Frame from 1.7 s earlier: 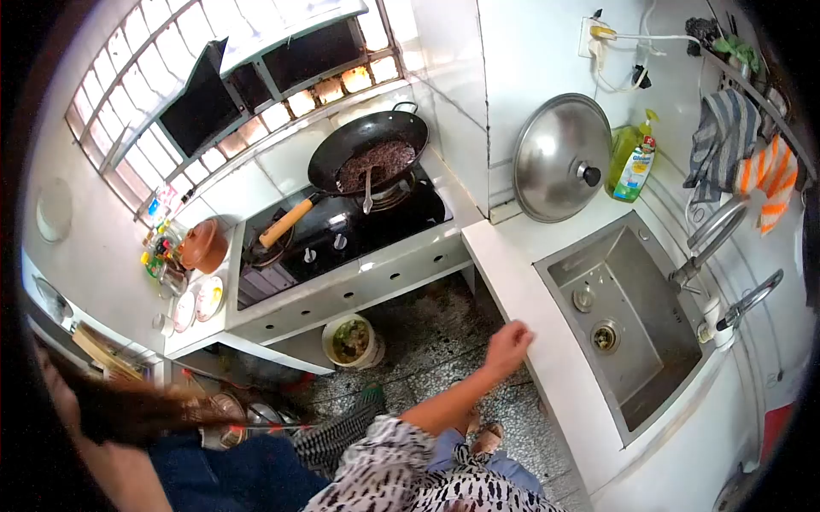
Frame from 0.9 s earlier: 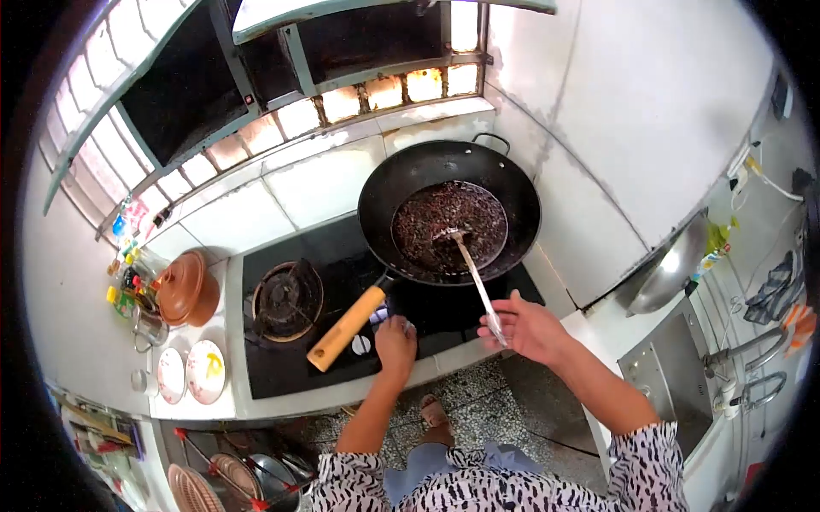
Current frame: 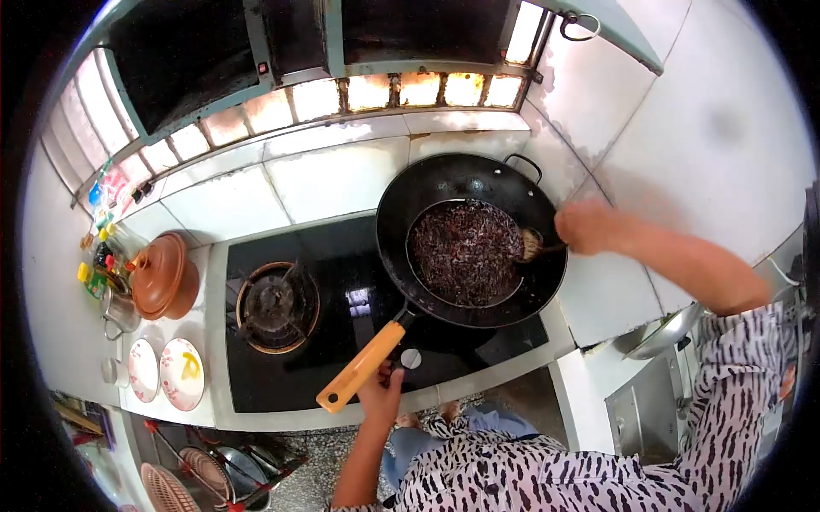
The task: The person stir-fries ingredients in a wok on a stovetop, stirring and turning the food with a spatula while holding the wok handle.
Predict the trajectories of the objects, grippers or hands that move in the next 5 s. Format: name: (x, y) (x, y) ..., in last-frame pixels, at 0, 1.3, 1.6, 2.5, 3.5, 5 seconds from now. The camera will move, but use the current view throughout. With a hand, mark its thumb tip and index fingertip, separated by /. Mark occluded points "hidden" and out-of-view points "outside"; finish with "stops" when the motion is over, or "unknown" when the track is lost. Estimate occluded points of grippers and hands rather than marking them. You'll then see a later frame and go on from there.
metal spatula: (545, 247) (514, 222) (512, 226) (507, 222) (536, 230) (488, 265)
left hand: (404, 373)/(388, 362) (344, 386)/(344, 370) stops
right hand: (575, 243)/(576, 239) (556, 229)/(548, 237) (576, 219)/(567, 220) (540, 210)/(542, 211) (574, 185)/(574, 186) (516, 258)/(517, 257)

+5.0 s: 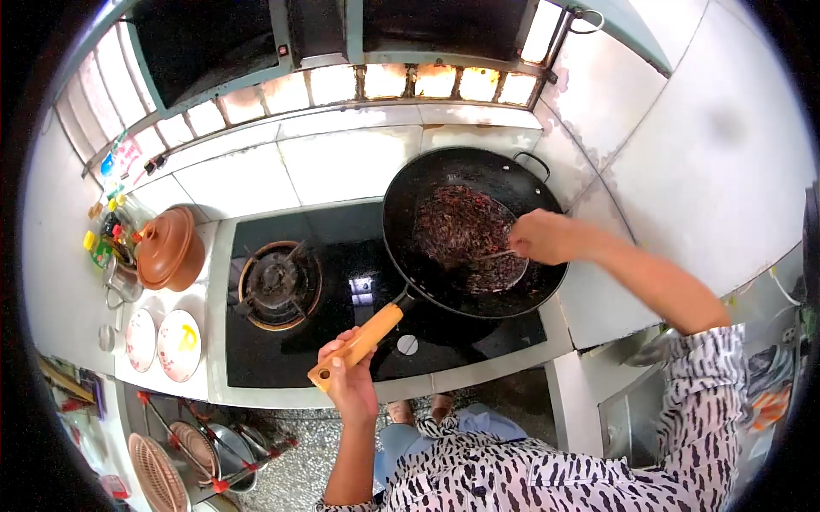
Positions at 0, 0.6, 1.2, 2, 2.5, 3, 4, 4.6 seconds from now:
black wok with wooden handle: hidden (477, 234) (469, 236) (478, 236) (487, 233) (486, 230) (337, 279) (384, 258)
metal spatula: (491, 256) (503, 247) (481, 187) (503, 285) (493, 253) (484, 303) (492, 294) (492, 294)
right hand: (519, 250)/(519, 249) (559, 249)/(551, 259) (503, 195)/(503, 200) (535, 328)/(522, 331) (523, 287)/(511, 290) (513, 340)/(482, 346) (402, 348)/(401, 335) (492, 355)/(483, 358)

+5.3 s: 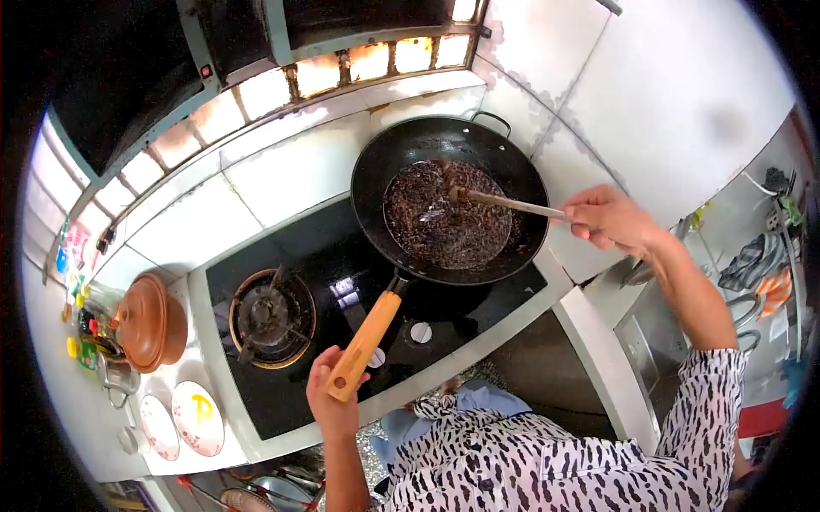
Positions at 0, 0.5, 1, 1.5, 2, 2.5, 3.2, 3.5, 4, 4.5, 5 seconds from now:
metal spatula: (509, 204) (490, 178) (528, 192) (491, 191) (500, 166) (539, 187) (483, 187) (480, 181) (507, 200) (499, 179) (467, 178)
left hand: (326, 364)/(335, 348) (356, 373)/(349, 352) (381, 371)/(360, 331) (370, 368)/(357, 330) stops
right hand: (569, 215)/(560, 227) (560, 192)/(552, 185) (557, 148)/(554, 146) (521, 196)/(523, 197) (537, 129)/(538, 131) (546, 124)/(545, 115) (515, 179)/(518, 178) (515, 155)/(514, 154) (531, 179)/(530, 175) (539, 128)/(539, 122) (497, 160)/(494, 157)

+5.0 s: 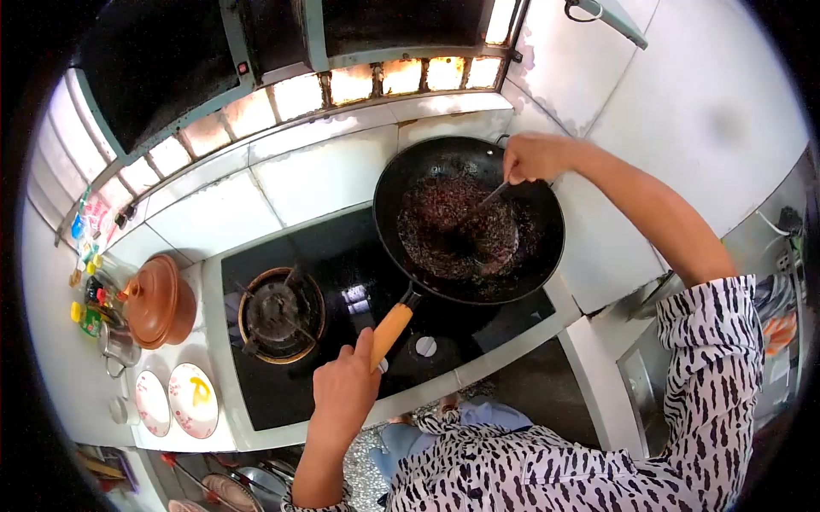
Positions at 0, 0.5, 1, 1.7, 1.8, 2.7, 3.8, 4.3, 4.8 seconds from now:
metal spatula: (487, 200) (552, 238) (464, 200) (436, 178) (460, 174) (499, 251) (527, 280) (502, 234) (479, 253)
right hand: (517, 185)/(514, 181) (581, 185)/(577, 183) (503, 204)/(507, 207) (456, 198)/(460, 200) (484, 182)/(487, 187) (531, 278)/(520, 287) (570, 316)/(557, 321) (550, 238)/(547, 240) (524, 285)/(524, 283)

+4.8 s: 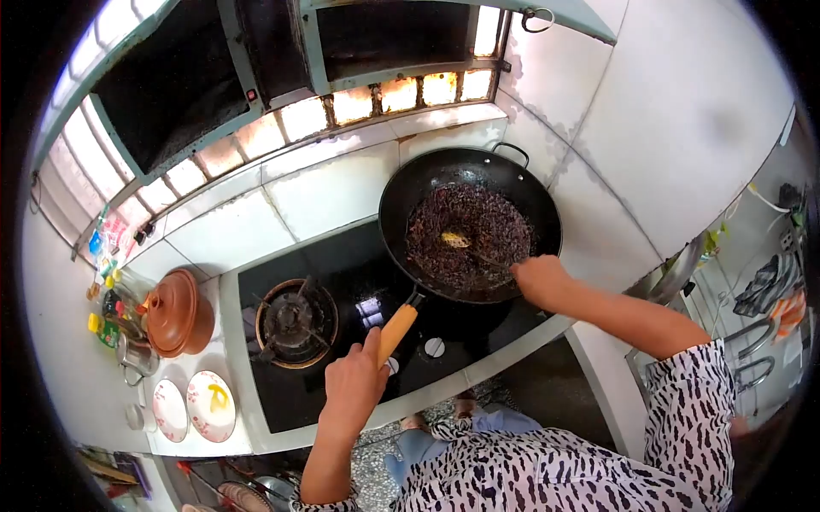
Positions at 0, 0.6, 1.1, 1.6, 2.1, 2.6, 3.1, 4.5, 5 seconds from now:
metal spatula: (479, 255) (505, 233) (498, 238) (552, 242) (500, 207) (501, 214) (508, 247) (503, 237) (495, 265)
right hand: (524, 283)/(523, 282) (559, 266)/(549, 274) (545, 249)/(543, 247) (575, 202)/(580, 197) (540, 174)/(543, 170) (530, 181)/(530, 178) (539, 227)/(536, 224) (533, 273)/(525, 274) (537, 293)/(525, 302)

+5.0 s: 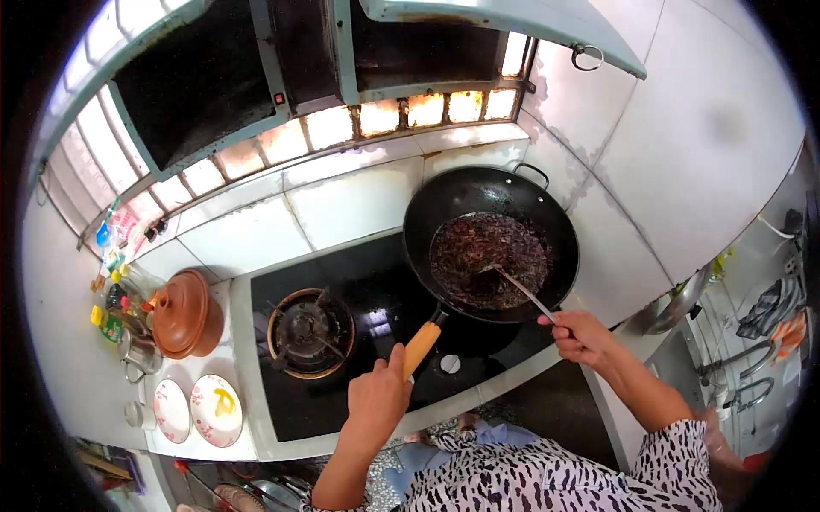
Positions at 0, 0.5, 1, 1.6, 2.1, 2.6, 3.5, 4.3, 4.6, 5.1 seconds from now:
metal spatula: (518, 287) (521, 258) (528, 269) (577, 258) (513, 217) (545, 244) (532, 230) (542, 254) (509, 221) (552, 270)
right hand: (557, 314)/(544, 323) (552, 290)/(543, 293) (567, 292)/(554, 296) (597, 222)/(600, 216) (568, 226)/(568, 227) (575, 228)/(579, 226) (564, 223)/(567, 223) (566, 238)/(569, 235) (553, 222)/(553, 218) (582, 238)/(577, 235)

